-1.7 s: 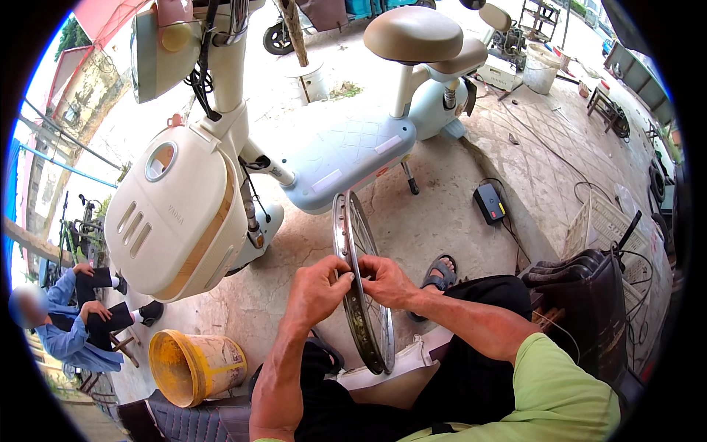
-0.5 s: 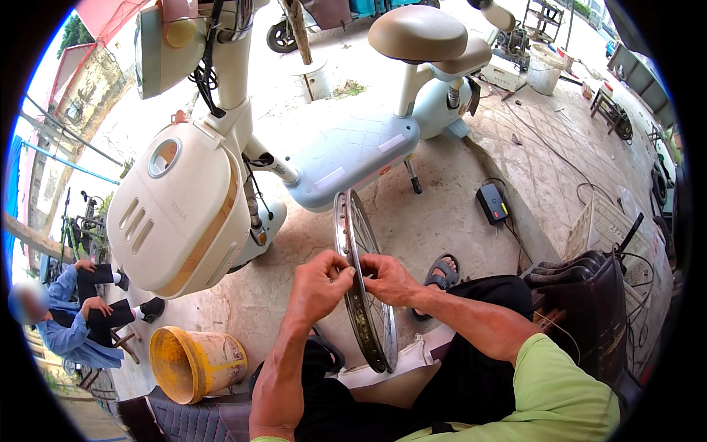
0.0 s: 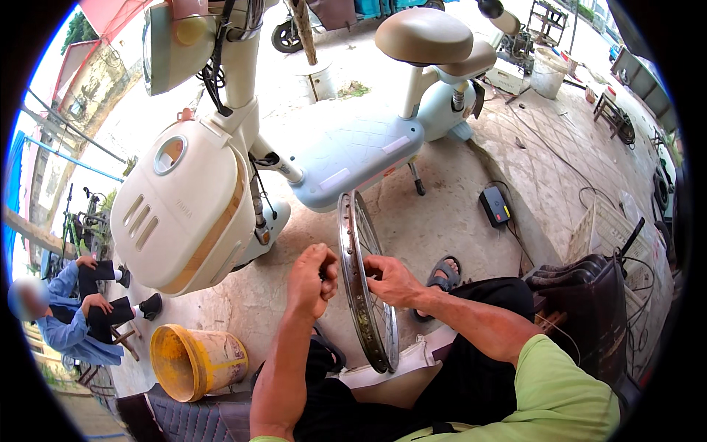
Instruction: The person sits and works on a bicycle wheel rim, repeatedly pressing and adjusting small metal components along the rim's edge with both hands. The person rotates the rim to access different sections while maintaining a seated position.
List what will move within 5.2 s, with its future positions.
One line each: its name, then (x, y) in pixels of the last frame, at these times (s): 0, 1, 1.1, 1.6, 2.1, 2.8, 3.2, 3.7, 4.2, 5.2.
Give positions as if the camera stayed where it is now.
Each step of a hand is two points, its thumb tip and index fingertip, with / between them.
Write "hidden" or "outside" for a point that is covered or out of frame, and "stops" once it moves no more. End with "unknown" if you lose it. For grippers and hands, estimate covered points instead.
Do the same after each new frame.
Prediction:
left hand: (320, 245)/(329, 259) (359, 254)/(351, 268) (359, 254)/(351, 268) (352, 255)/(347, 270) (348, 257)/(342, 272) (352, 254)/(347, 269) stops
right hand: (358, 280)/(352, 274) (362, 262)/(365, 257) (363, 261)/(366, 256) (357, 261)/(359, 254) stops

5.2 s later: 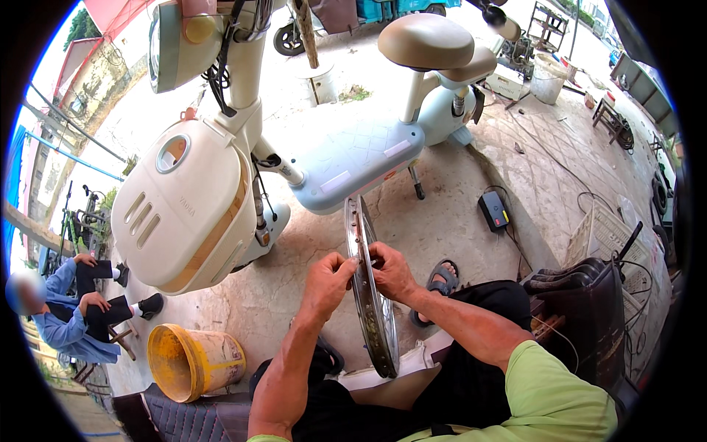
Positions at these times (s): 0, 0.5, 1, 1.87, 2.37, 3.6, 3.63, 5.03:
left hand: (353, 259)/(350, 274) (354, 257)/(351, 274) (353, 257)/(351, 273) (354, 256)/(351, 270) (354, 256)/(351, 271) (355, 278)/(354, 270) stops
right hand: (360, 262)/(360, 257) (358, 264)/(360, 254) (359, 264)/(361, 255) (360, 264)/(363, 257) (361, 263)/(362, 255) (360, 285)/(352, 272) stops

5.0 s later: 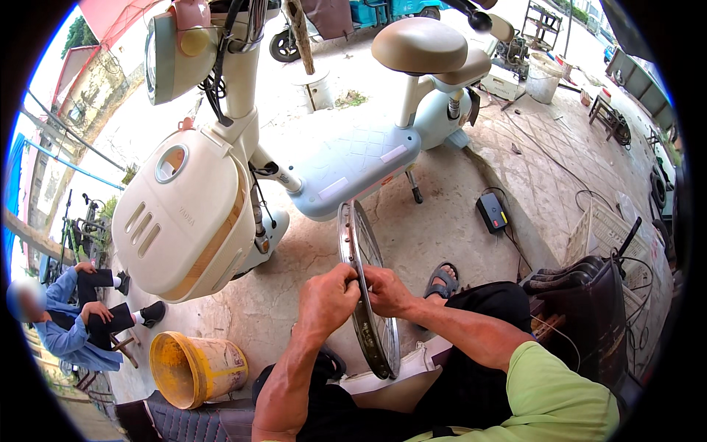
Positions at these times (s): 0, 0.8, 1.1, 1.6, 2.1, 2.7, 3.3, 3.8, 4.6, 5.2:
silver spoked bicycle wheel rim: (369, 290) (391, 291) (389, 290) (385, 288) (373, 287) (369, 288) (367, 295) (378, 293) (367, 288) (374, 285)
left hand: (358, 282)/(353, 277) (346, 280)/(345, 277) (342, 281)/(341, 277) (347, 282)/(345, 277) (358, 277)/(353, 268) (357, 278)/(355, 272) (362, 260)/(363, 249) (380, 261)/(383, 254) (354, 276)/(353, 269) (347, 278)/(345, 274)
right hand: (355, 289)/(350, 277) (346, 289)/(340, 274) (342, 290)/(338, 276) (346, 291)/(340, 279) (353, 291)/(346, 274) (356, 286)/(352, 274) (349, 268)/(338, 253) (308, 438)/outside (361, 278)/(356, 272) (347, 281)/(345, 271)

